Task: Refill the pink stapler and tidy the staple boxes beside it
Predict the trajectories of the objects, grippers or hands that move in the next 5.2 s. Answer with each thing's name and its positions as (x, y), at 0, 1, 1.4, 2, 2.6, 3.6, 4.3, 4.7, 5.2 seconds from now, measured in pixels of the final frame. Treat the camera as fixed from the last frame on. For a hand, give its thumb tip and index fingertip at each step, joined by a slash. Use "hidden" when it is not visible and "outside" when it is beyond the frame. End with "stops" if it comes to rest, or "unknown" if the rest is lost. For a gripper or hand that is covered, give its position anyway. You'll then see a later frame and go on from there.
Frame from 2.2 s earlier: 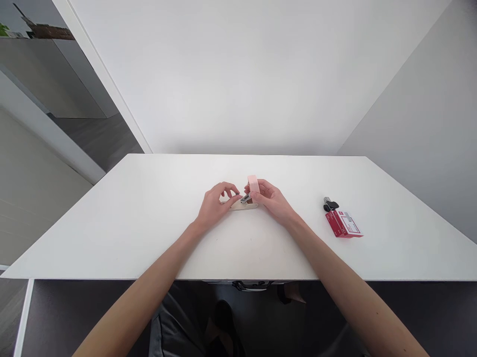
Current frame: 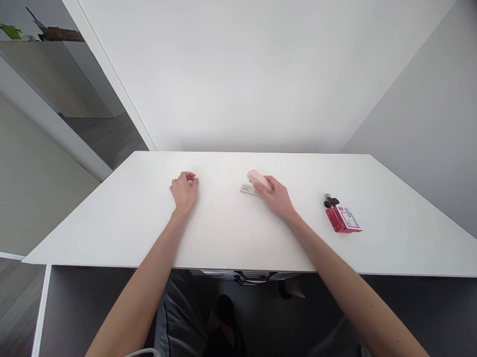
pink stapler: (256, 183) (257, 184) (259, 185) (259, 185) (259, 185) (233, 186) (158, 194) (169, 176) (174, 181)
red and white staple box: (349, 218) (349, 218) (349, 218) (349, 218) (349, 218) (349, 218) (349, 218) (346, 216) (272, 209)
red and white staple box: (341, 220) (341, 220) (341, 220) (341, 220) (341, 220) (341, 220) (341, 220) (338, 218) (269, 214)
red and white staple box: (336, 223) (336, 223) (336, 223) (336, 223) (336, 223) (336, 223) (336, 223) (333, 222) (267, 218)
left hand: (195, 180)/(195, 179) (210, 178)/(206, 182) (217, 198)/(212, 201) (218, 201)/(215, 204) (219, 201)/(215, 203) (237, 195)/(235, 173) (166, 201)/(150, 185) (176, 182)/(162, 168) (180, 192)/(164, 173)
right hand: (256, 184)/(257, 183) (257, 184)/(261, 176) (302, 212)/(314, 196) (331, 220)/(351, 209) (277, 206)/(286, 186) (246, 213)/(241, 195) (258, 218)/(254, 205) (349, 218)/(367, 204) (267, 226)/(279, 203)

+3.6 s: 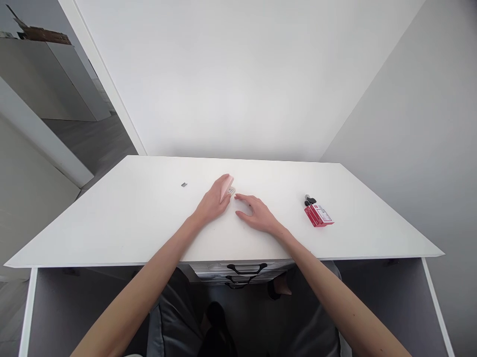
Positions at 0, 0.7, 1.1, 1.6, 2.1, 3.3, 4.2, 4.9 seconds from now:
pink stapler: (227, 188) (156, 195) (166, 178) (174, 182) stops
red and white staple box: (322, 213) (322, 213) (322, 213) (261, 208) (211, 203) (123, 199) (121, 206) (167, 204)
red and white staple box: (316, 215) (316, 215) (316, 214) (259, 213) (211, 208) (135, 203) stops
red and white staple box: (312, 218) (312, 218) (312, 218) (257, 217) (212, 211) (147, 201) stops
black binder clips: (309, 200) (309, 200) (309, 200) (309, 200) (309, 200) (250, 212) (151, 208) (151, 208)
left hand: (231, 195)/(229, 176) (164, 201)/(149, 186) (173, 184)/(160, 171) (179, 192)/(165, 175) (215, 213)/(215, 194) (131, 198)/(121, 193) (123, 209)/(122, 200) (167, 214)/(158, 200)
right hand: (239, 212)/(234, 196) (250, 216)/(246, 205) (324, 213)/(337, 202) (257, 222)/(268, 203) (261, 222)/(260, 207) (248, 215)/(240, 209) (181, 226)/(171, 219) (193, 202)/(195, 196)

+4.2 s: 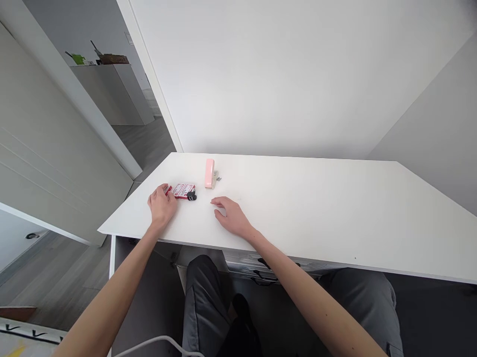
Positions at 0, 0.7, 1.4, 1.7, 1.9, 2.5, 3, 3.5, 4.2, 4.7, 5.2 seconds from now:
small strip of staples: (218, 178) (218, 178) (218, 178) (218, 178) (218, 178) (218, 178) (218, 178) (229, 179) (245, 180) (243, 179) (255, 181)
red and white staple box: (168, 190) (207, 191) (255, 179) (257, 178) (257, 178) (257, 176) (264, 177) (269, 176) (270, 176) (270, 177) (265, 181)
left hand: (171, 193)/(169, 185) (207, 199)/(200, 186) (253, 185)/(251, 171) (257, 184)/(252, 169) (257, 183)/(252, 169) (256, 178)/(255, 177) (258, 183)/(255, 173) (236, 181)/(230, 169) (249, 183)/(249, 181) (246, 182)/(246, 182) (260, 182)/(260, 180)
right hand: (217, 212)/(209, 204) (229, 190)/(229, 186) (265, 180)/(263, 180) (268, 176)/(264, 178) (268, 176)/(264, 178) (267, 179)/(268, 174) (270, 178)/(271, 175) (272, 178)/(275, 173) (273, 177)/(277, 172) (273, 179)/(275, 173) (268, 184)/(268, 176)

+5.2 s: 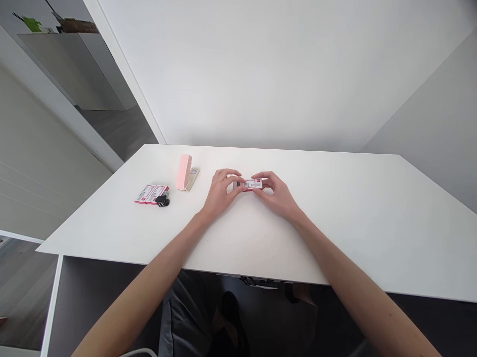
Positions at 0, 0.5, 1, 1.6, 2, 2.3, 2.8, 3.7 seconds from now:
red and white staple box: (252, 184) (253, 182) (253, 181) (251, 184) (240, 189) (176, 216) (161, 214) (161, 214)
left hand: (245, 186)/(246, 183) (239, 183)/(240, 180) (239, 175)/(237, 174) (245, 180)/(246, 178) (233, 188)/(233, 184) (169, 212)/(166, 205) (208, 224)/(208, 215) (211, 191)/(199, 179)
right hand: (254, 189)/(255, 179) (256, 186)/(258, 177) (257, 185)/(260, 176) (256, 189)/(256, 178) (262, 179)/(262, 174) (262, 181)/(263, 178) (265, 184)/(265, 180) (265, 185)/(263, 182)

